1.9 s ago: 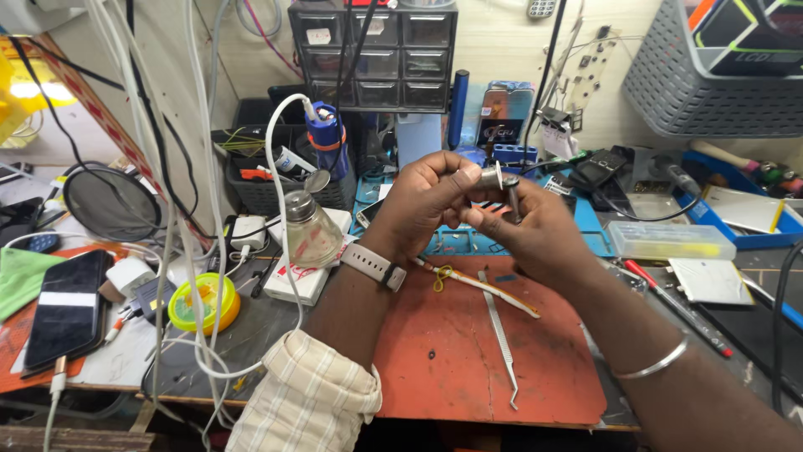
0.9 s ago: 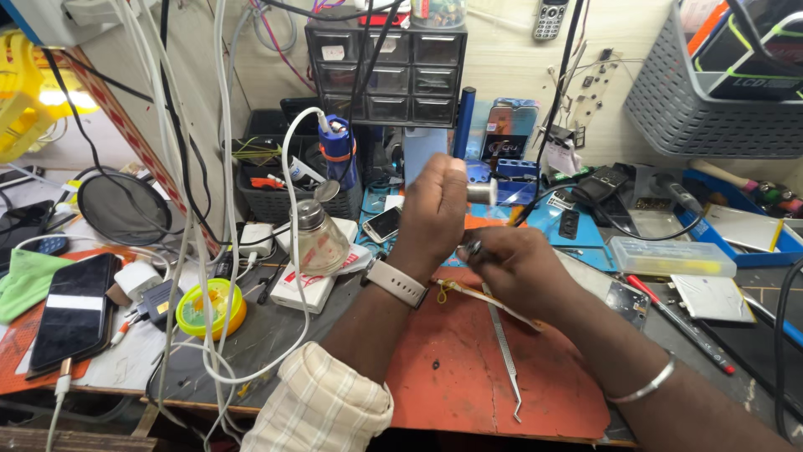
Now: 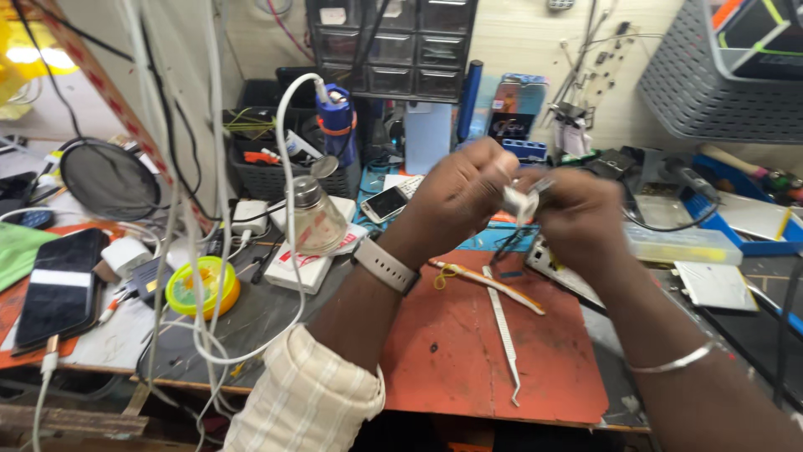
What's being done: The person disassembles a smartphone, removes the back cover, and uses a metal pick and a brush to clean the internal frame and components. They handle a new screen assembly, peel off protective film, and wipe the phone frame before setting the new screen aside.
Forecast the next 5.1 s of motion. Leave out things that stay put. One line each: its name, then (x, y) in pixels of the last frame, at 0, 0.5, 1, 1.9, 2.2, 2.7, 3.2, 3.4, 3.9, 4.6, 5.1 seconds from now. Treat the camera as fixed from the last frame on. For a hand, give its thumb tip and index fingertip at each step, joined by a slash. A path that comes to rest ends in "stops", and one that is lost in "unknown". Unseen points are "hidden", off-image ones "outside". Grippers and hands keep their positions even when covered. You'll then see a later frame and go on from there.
small white wire spool: (518, 202) (501, 220) (436, 141) (487, 189) (461, 159) (466, 169) (477, 162) (510, 218) (500, 232) (505, 184) (508, 191)
metal precision screwdriver: (542, 188) (595, 168) (497, 263) (625, 161) (506, 296) (482, 279) (484, 277) (593, 233) (581, 228) (504, 246) (548, 214)
left hand: (503, 160)/(497, 184) (504, 172)/(487, 198) (431, 121)/(411, 141) (472, 146)/(488, 189) (470, 119)/(451, 141) (457, 121)/(453, 153) (456, 122)/(463, 161) (521, 175)/(489, 193) (517, 177)/(486, 200) (483, 146)/(485, 174) (483, 147)/(494, 179)
right hand: (520, 192)/(509, 184) (556, 162)/(551, 160) (487, 245)/(479, 224) (599, 143)/(600, 140) (498, 291)/(481, 276) (483, 273)/(462, 257) (488, 267)/(469, 254) (541, 215)/(543, 206) (532, 221)/(535, 214) (501, 242)/(487, 228) (513, 209)/(512, 197)

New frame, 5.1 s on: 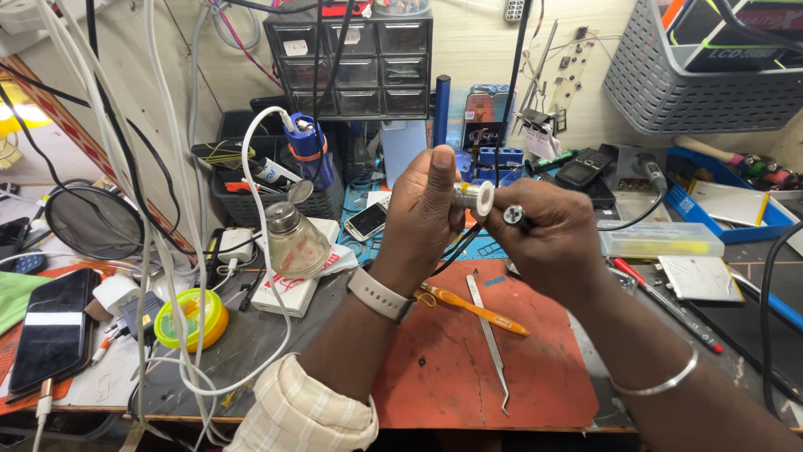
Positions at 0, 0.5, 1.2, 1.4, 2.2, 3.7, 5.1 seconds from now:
small white wire spool: (473, 197) (527, 152) (551, 78) stops
metal precision screwdriver: (514, 216) (577, 158) (595, 75) (693, 119) (572, 236) (492, 257) (492, 257)
orange and white toothbrush: (472, 308) (472, 308) (472, 308) (472, 308) (472, 308) (472, 308) (532, 239)
grey smartphone frame: (541, 276) (541, 276) (541, 276) (541, 276) (544, 243) (502, 301) (505, 311)
left hand: (442, 156)/(460, 186) (497, 186)/(465, 169) (442, 186)/(442, 164) (439, 192)/(437, 180) (409, 225)/(400, 208) (450, 335)/(451, 277) (456, 335)/(483, 277)
right hand: (482, 213)/(480, 202) (526, 158)/(533, 153) (553, 112)/(627, 37) (607, 157)/(625, 152) (548, 272)/(581, 247) (521, 349)/(507, 333) (534, 285)/(559, 280)

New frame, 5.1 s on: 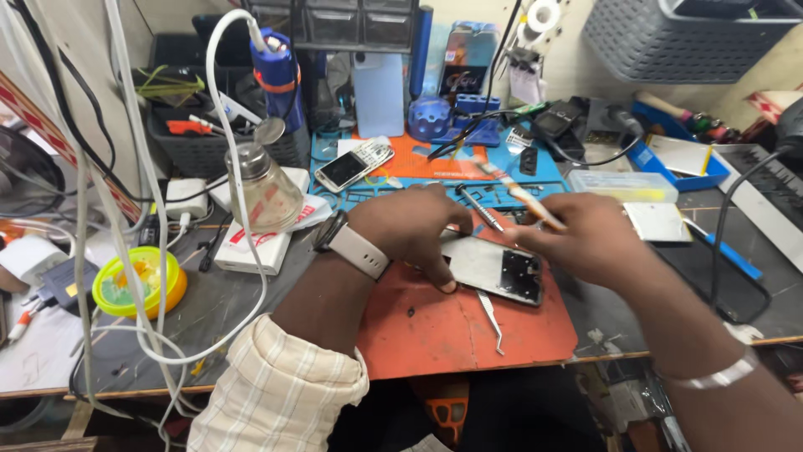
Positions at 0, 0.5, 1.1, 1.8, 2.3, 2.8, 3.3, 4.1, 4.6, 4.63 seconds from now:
orange and white toothbrush: (517, 193) (516, 192) (505, 177) (446, 148) (441, 150) (457, 150) (448, 158) (589, 209) (592, 203) (594, 201)
grey smartphone frame: (489, 267) (483, 268) (418, 217) (428, 223) stops
small phone circuit board: hidden hidden hidden hidden (467, 176) (465, 171) (455, 177) (443, 169) (447, 162) (446, 159)
left hand: (442, 294)/(465, 235) (436, 294)/(457, 231) (402, 238)/(389, 179) (455, 167)/(463, 157) (454, 167)/(456, 163) (455, 166)/(460, 164) (462, 184)/(460, 165) (447, 173)/(450, 159) (448, 169)/(453, 154) (447, 167)/(453, 153)
right hand: (516, 241)/(537, 236) (530, 226)/(526, 199) (524, 204)/(527, 196) (468, 189)/(469, 174) (474, 189)/(480, 175) (473, 183)/(473, 176) (464, 188)/(464, 176) (632, 239)/(615, 223) (625, 232)/(624, 221) (623, 231)/(624, 220)

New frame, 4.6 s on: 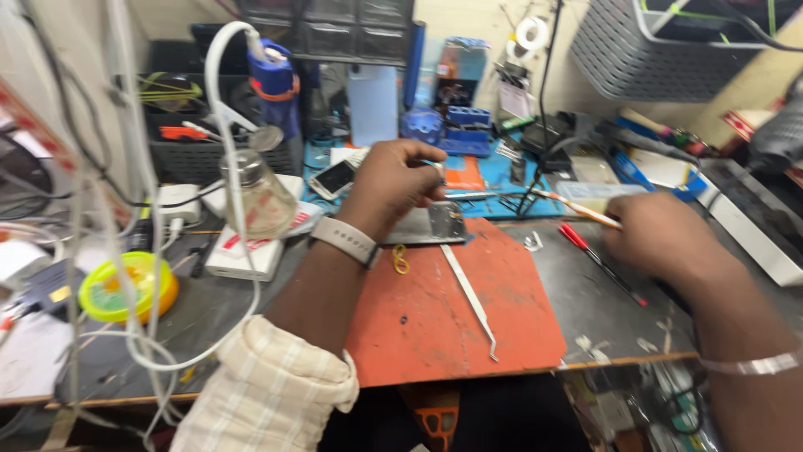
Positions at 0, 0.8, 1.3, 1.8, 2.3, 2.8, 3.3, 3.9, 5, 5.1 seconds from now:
orange and white toothbrush: (580, 208) (611, 245) (460, 124) (461, 135) (469, 135) (467, 141) (479, 137) (477, 132) (452, 156) (452, 156)
small phone circuit board: (437, 167) (432, 168) (406, 153) (438, 183) (442, 184) (442, 186) (440, 184) hidden hidden hidden
left hand: (438, 174)/(443, 161) (432, 171)/(438, 159) (402, 150)/(406, 137) (435, 181)/(439, 169) (438, 183)/(444, 170) (438, 182)/(446, 168) (443, 184)/(439, 173) (421, 155)/(431, 135) (342, 31)/(330, 33) (344, 31)/(331, 34)
right hand: (608, 237)/(608, 227) (579, 292)/(572, 282) (459, 165)/(464, 172) (448, 187)/(448, 189) (448, 186)/(452, 180) (451, 188)/(450, 183) (458, 185)/(455, 176) (453, 175)/(456, 179) (447, 198)/(459, 185) (447, 199)/(459, 185)

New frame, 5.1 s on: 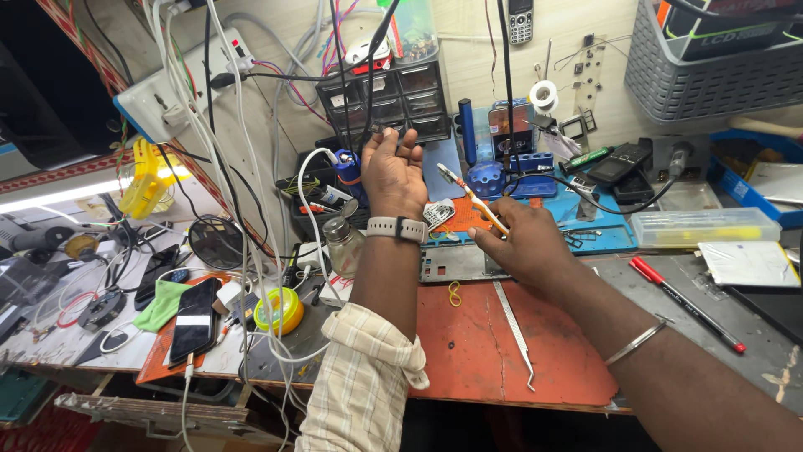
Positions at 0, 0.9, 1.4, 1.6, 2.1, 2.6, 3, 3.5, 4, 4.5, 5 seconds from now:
orange and white toothbrush: (477, 201) (475, 202) (482, 191) (477, 180) (447, 189) (330, 231) (340, 231) (338, 233) (307, 220) (308, 204) (305, 214)
grey smartphone frame: (462, 264) (462, 264) (462, 264) (462, 264) (478, 267) hidden hidden hidden hidden hidden (499, 259)
left hand: (390, 127)/(385, 129) (387, 119)/(386, 126) (427, 172)/(411, 123) (466, 224)/(460, 206) (469, 292)/(473, 252) (477, 285)/(481, 246) stops
right hand: (473, 235)/(489, 222) (476, 235)/(488, 215) (478, 207)/(499, 220) (487, 201)/(494, 214) (461, 216)/(455, 198) (378, 251)/(348, 219) (380, 250)/(352, 219) (382, 255)/(350, 221) (309, 249)/(339, 229) (320, 232)/(339, 215) (317, 240)/(330, 222)

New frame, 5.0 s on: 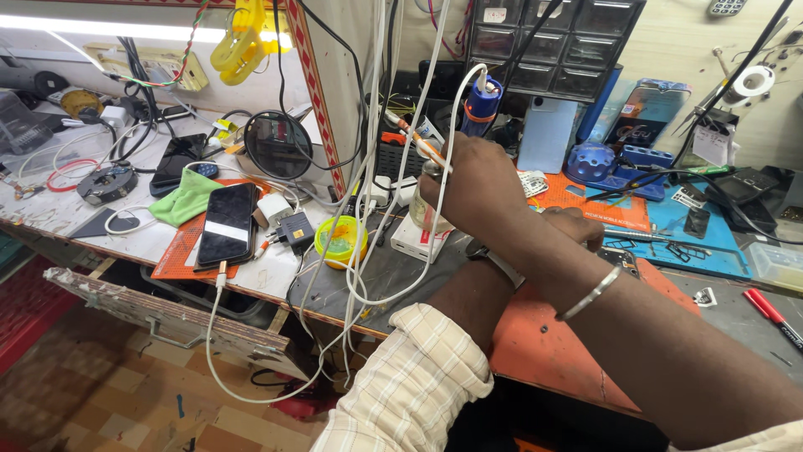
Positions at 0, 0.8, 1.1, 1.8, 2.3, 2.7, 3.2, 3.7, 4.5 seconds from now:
orange and white toothbrush: (420, 143) (467, 171) (464, 181) (724, 277) (659, 339) (669, 346) (587, 348) (626, 347) (674, 347)
grey smartphone frame: (615, 261) hidden hidden (612, 282) (599, 291) (583, 302) (580, 299) (589, 297) (585, 290)
left hand: (583, 270)/(591, 247) (586, 275)/(592, 238) (575, 280)/(581, 237) (596, 315)/(594, 258) (596, 330)/(598, 268) (592, 278)/(588, 267) (590, 273)/(586, 265) (590, 264)/(589, 257) (584, 257)/(586, 250)
right hand: (426, 179)/(446, 161) (498, 201)/(490, 171) (493, 204)/(481, 175) (746, 322)/(750, 282) (691, 401)/(679, 347) (680, 409)/(668, 354) (613, 441)/(606, 364) (637, 423)/(636, 366) (680, 408)/(673, 357)

